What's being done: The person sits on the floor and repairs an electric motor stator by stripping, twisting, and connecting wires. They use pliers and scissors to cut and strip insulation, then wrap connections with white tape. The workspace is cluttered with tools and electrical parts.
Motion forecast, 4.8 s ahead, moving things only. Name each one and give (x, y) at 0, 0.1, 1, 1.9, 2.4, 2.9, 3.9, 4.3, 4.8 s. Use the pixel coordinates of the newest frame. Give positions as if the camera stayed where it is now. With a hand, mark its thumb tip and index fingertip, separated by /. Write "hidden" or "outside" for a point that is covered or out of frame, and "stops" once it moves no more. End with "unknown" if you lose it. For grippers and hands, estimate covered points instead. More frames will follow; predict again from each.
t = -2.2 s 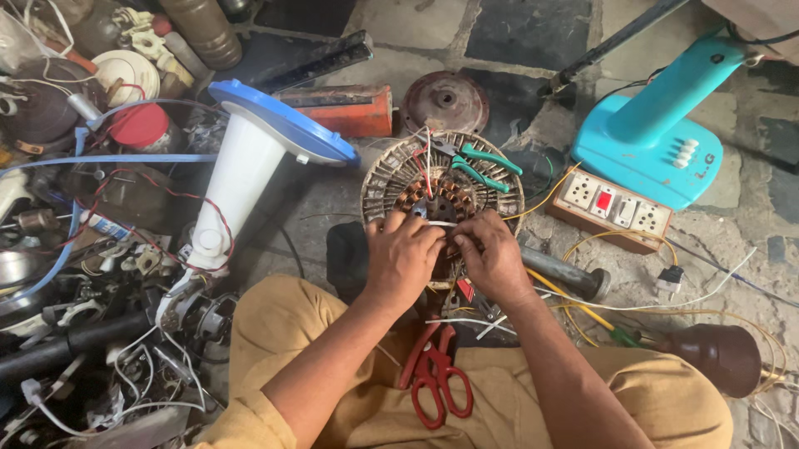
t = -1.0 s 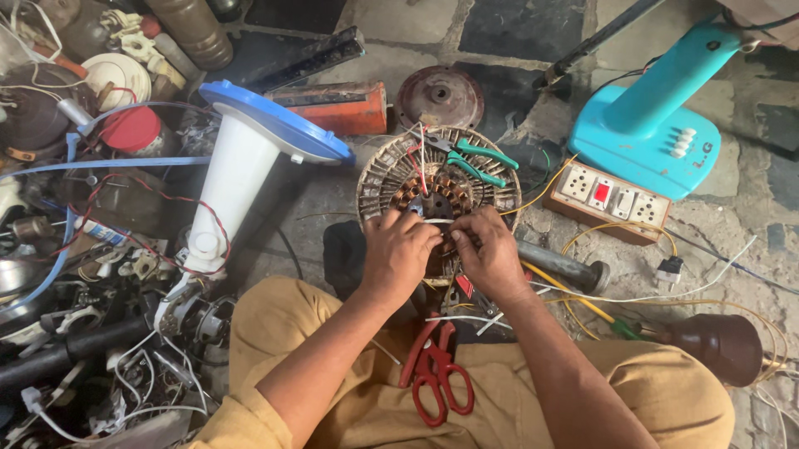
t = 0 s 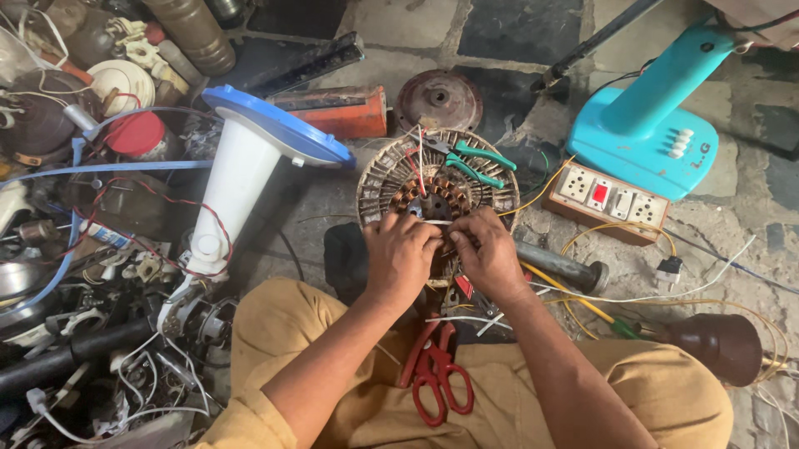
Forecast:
left hand: (438, 243)/(436, 236) (438, 242)/(436, 238) (412, 245)/(414, 233) (423, 229)/(418, 222) (411, 231)/(413, 224) (407, 233)/(408, 226) (432, 244)/(432, 233) (435, 245)/(436, 235) (437, 244)/(437, 238)
right hand: (455, 236)/(455, 230) (455, 236)/(454, 230) (454, 239)/(453, 229) (442, 240)/(446, 227) (430, 245)/(437, 234) (436, 249)/(440, 233) (453, 241)/(453, 231) stops

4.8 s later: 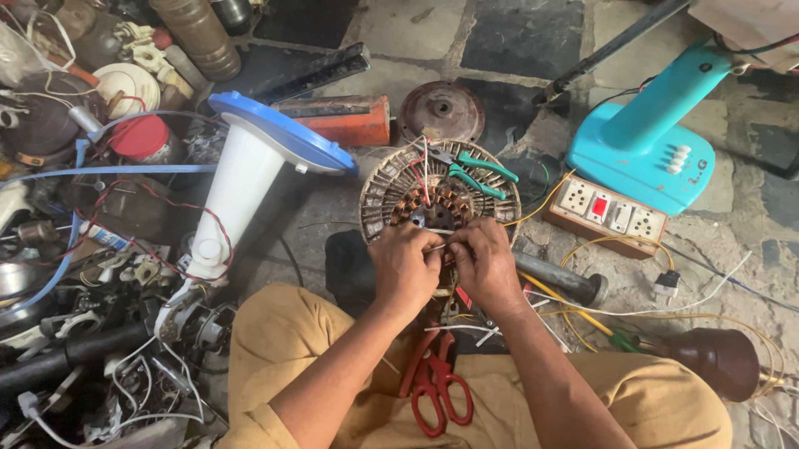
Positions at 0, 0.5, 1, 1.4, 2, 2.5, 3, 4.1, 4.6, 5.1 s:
right hand: (456, 245)/(456, 237) (454, 251)/(454, 239) (452, 251)/(452, 240) (451, 251)/(452, 240) (455, 249)/(455, 240) (454, 250)/(454, 241) (453, 251)/(452, 241) (454, 251)/(453, 241) (455, 249)/(454, 240) (503, 225)/(501, 216)

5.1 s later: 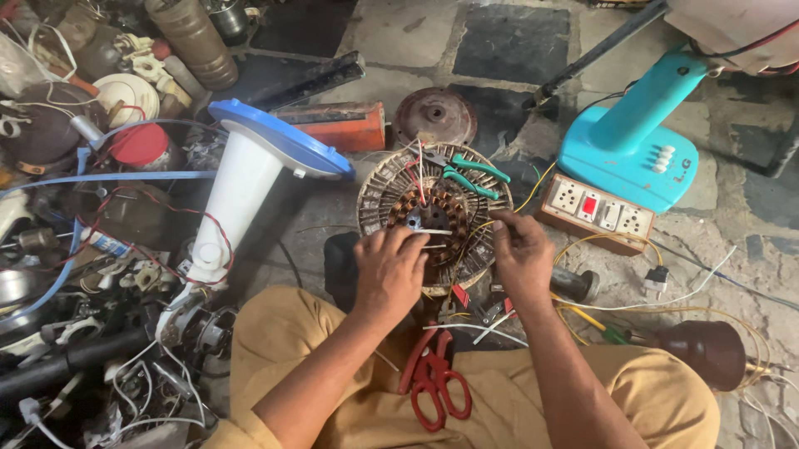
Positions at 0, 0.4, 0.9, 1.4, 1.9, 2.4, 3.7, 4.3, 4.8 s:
short white insulation sleeve: (387, 360) (387, 360) (387, 360) (387, 360) (387, 360) (429, 342) (461, 305) (496, 301) (494, 299)
thin yellow test wire: (527, 200) (501, 219) (499, 228) stops
left hand: (425, 257)/(424, 236) (333, 265)/(336, 248) (365, 270)/(359, 254) (389, 284)/(383, 279) (387, 279)/(379, 274) (398, 283)/(394, 270) (414, 286)/(430, 246) (419, 290)/(430, 287) (422, 287)/(427, 286)
right hand: (496, 225)/(494, 216) (475, 256)/(474, 246) (489, 297)/(490, 286) (483, 320)/(483, 307) (395, 371)/(399, 355) (426, 355)/(431, 337) (431, 293)/(439, 278) (468, 287)/(465, 297) (445, 293)/(454, 288)

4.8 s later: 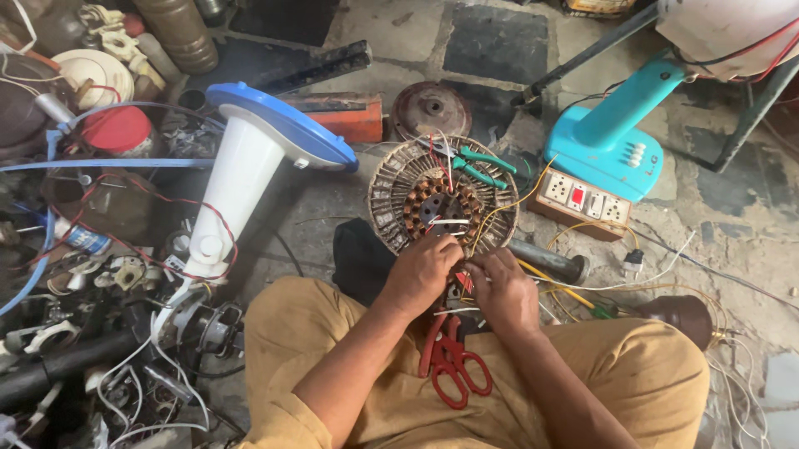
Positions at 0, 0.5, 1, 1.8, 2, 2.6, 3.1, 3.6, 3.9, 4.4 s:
left hand: (449, 260)/(454, 258) (456, 256)/(459, 254) (464, 259)/(469, 252) (460, 256)/(462, 254) (460, 259)/(464, 255) (456, 262)/(467, 258) (465, 264)/(472, 263) stops
right hand: (468, 265)/(475, 260) (510, 268)/(501, 274) (498, 266)/(498, 255) (488, 266)/(492, 260) (490, 267)/(493, 259) (481, 269)/(484, 261) (506, 269)/(499, 275) (507, 272)/(508, 262) (503, 273)/(506, 265) (499, 273)/(499, 265)

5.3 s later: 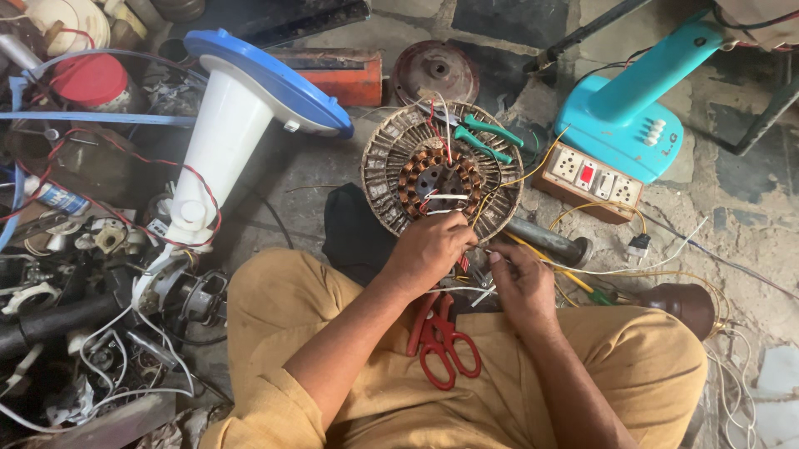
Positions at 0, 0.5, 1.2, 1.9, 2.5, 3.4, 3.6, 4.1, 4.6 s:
short white insulation sleeve: (488, 252) hidden hidden (495, 246) hidden hidden (482, 226) hidden hidden
left hand: (466, 244)/(469, 244) (461, 244)/(469, 242) (460, 240)/(469, 239) (459, 229)/(458, 228) (454, 219)/(457, 212) (452, 218)/(456, 212) (455, 218)/(455, 212) (448, 228)/(461, 212) (440, 250)/(451, 244)
right hand: (494, 257)/(493, 247) (487, 256)/(486, 244) (483, 255)/(482, 242) (483, 241)/(486, 235) (474, 227)/(475, 217) (474, 225)/(477, 217) (469, 225)/(476, 212) (497, 242)/(503, 241) (467, 262)/(473, 261)

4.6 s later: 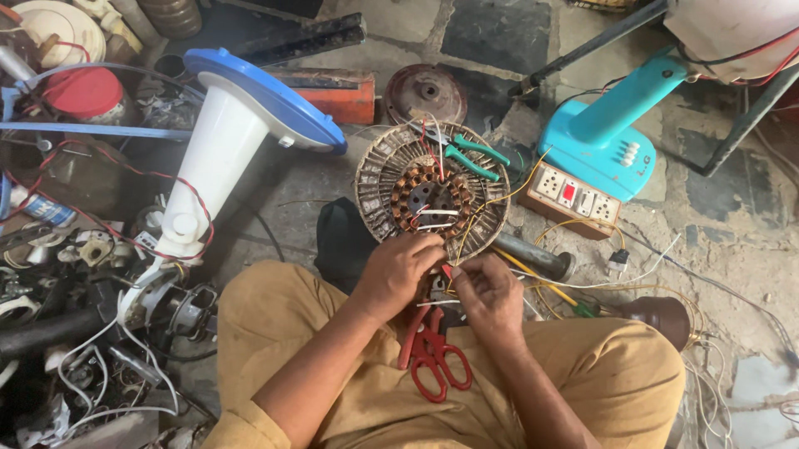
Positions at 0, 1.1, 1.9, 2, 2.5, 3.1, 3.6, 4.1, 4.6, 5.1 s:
left hand: (430, 261)/(441, 254) (444, 237)/(441, 234) (446, 233)/(443, 230) (447, 234)/(445, 231) (445, 239)/(447, 231) (444, 247)/(444, 240) (442, 249)/(441, 243) (444, 249)/(451, 240) stops
right hand: (456, 272)/(462, 271) (459, 239)/(460, 228) (453, 246)/(458, 241) (445, 249)/(451, 244) (455, 248)/(461, 241) (457, 247)/(461, 244) (469, 253)/(473, 234) (462, 243)/(459, 243) (464, 245)/(470, 245) (460, 255)/(466, 247)

